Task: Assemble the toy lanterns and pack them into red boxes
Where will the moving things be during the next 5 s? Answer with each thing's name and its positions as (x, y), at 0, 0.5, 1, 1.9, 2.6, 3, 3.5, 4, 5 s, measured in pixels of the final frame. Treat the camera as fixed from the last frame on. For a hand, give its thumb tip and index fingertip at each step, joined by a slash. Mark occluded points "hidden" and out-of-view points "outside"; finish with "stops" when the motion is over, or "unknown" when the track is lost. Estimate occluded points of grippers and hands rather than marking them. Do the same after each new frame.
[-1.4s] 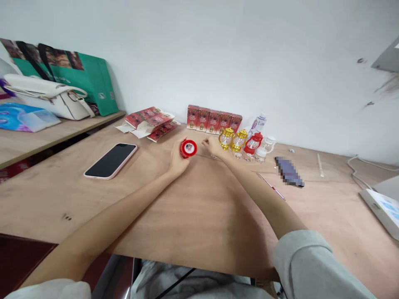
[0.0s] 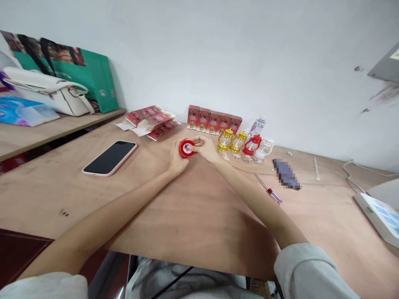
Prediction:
small white battery cover: hidden (212, 156) (209, 151) (193, 148) (195, 153) (195, 152) stops
left hand: (189, 154)/(187, 140) (192, 152)/(185, 139) (193, 153)/(187, 139) stops
right hand: (184, 147)/(190, 143) (210, 150)/(206, 150) (209, 151)/(210, 155) (192, 151)/(194, 155) (196, 146)/(197, 147) (191, 151)/(194, 146) (197, 140)/(195, 144) (209, 149)/(210, 152) (197, 149)/(198, 151)

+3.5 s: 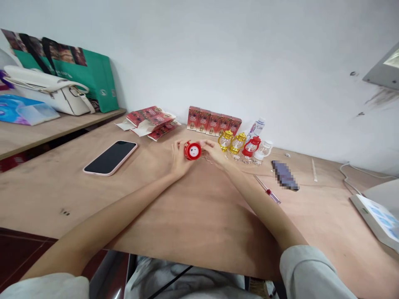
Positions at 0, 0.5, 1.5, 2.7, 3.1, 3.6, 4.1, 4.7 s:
red toy lantern: (193, 151) (192, 151) (191, 150) (196, 152) (198, 152) (194, 152) (198, 151) (203, 153)
small white battery cover: (194, 151) (194, 151) (193, 151) (201, 155) hidden hidden hidden hidden
thin wire lantern handle: hidden hidden hidden hidden hidden (208, 160) (211, 158) (227, 140)
left hand: (197, 155)/(191, 141) (196, 155)/(191, 140) (196, 155)/(190, 141) (203, 159)/(188, 134) (198, 151)/(199, 152) (203, 158)/(199, 153) (203, 161)/(201, 151) (206, 160)/(204, 154)
right hand: (198, 140)/(195, 144) (209, 150)/(209, 153) (197, 149)/(198, 151) (201, 154)/(202, 150) (198, 162)/(201, 159) (213, 162)/(211, 161) (216, 162)/(214, 162) (230, 129)/(228, 139)

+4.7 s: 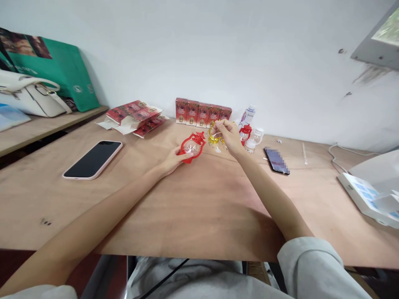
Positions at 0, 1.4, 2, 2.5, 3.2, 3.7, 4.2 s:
red toy lantern: (192, 147) (194, 148) (194, 149) (196, 152) (196, 153) stops
thin wire lantern handle: (215, 131) (207, 134) (208, 135) (207, 138) (209, 139) (211, 139) (214, 141)
left hand: (195, 154)/(194, 148) (194, 156)/(195, 150) (195, 156)/(196, 153) (195, 160)/(196, 156) stops
right hand: (216, 120)/(216, 130) (207, 126)/(204, 133) (209, 131)/(205, 133) (205, 133)/(203, 138) (208, 134)/(206, 138) (210, 135)/(207, 139) (213, 137)/(212, 140)

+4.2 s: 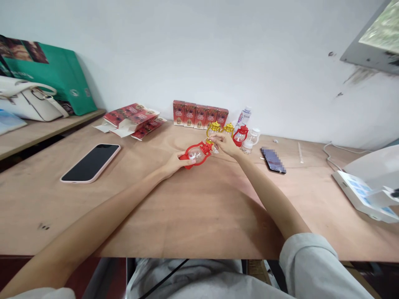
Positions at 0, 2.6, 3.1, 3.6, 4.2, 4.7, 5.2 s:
red toy lantern: (197, 154) (223, 159) stops
red cardboard lantern box: (138, 118) hidden (144, 114) (160, 133) (186, 167) (189, 167) (186, 164)
left hand: (197, 162)/(197, 157) (167, 121)/(161, 114) (155, 118)/(139, 113) unknown
right hand: (210, 138)/(209, 141) (220, 166)/(232, 151) (208, 183)/(205, 182) (206, 184)/(209, 175) (207, 185)/(203, 185) (207, 182)/(205, 176) (209, 182)/(201, 178)

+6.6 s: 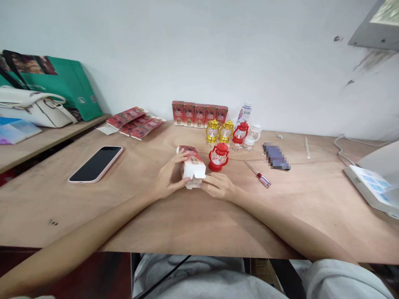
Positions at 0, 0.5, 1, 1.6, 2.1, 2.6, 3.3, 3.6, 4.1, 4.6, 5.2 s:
left hand: (189, 177)/(189, 159) (189, 178)/(186, 160) (186, 179)/(186, 169) (189, 181)/(195, 169) (185, 175)/(191, 175) (185, 179)/(191, 179) (195, 184)/(199, 172) (191, 178)/(196, 173) (190, 182)/(194, 177) (189, 182)/(193, 179) (190, 183)/(194, 180)
right hand: (202, 185)/(201, 187) (202, 181)/(200, 184) (202, 177)/(203, 173) (206, 169)/(205, 171) (204, 176)/(201, 173) (202, 176)/(202, 166) (205, 174)/(207, 173) (204, 177)/(204, 164) (199, 184)/(199, 177) (198, 185)/(200, 180) (196, 186)/(202, 182)

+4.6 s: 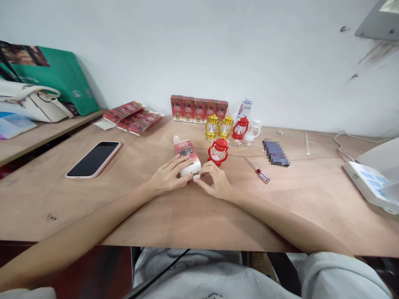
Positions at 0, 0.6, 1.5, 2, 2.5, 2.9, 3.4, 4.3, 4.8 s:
left hand: (188, 178)/(192, 175) (189, 179)/(192, 176) (193, 179)/(195, 168) (188, 179)/(195, 167) (187, 180)/(195, 168) (189, 182)/(196, 167) (188, 181)/(196, 174) (188, 180)/(196, 167) (189, 180)/(194, 176)
right hand: (197, 181)/(199, 176) (195, 182)/(201, 178) (203, 179)/(205, 172) (197, 178)/(203, 173) (196, 178)/(203, 172) (194, 179)/(204, 169) (194, 177)/(203, 166) (196, 174)/(200, 159) (197, 174)/(200, 160)

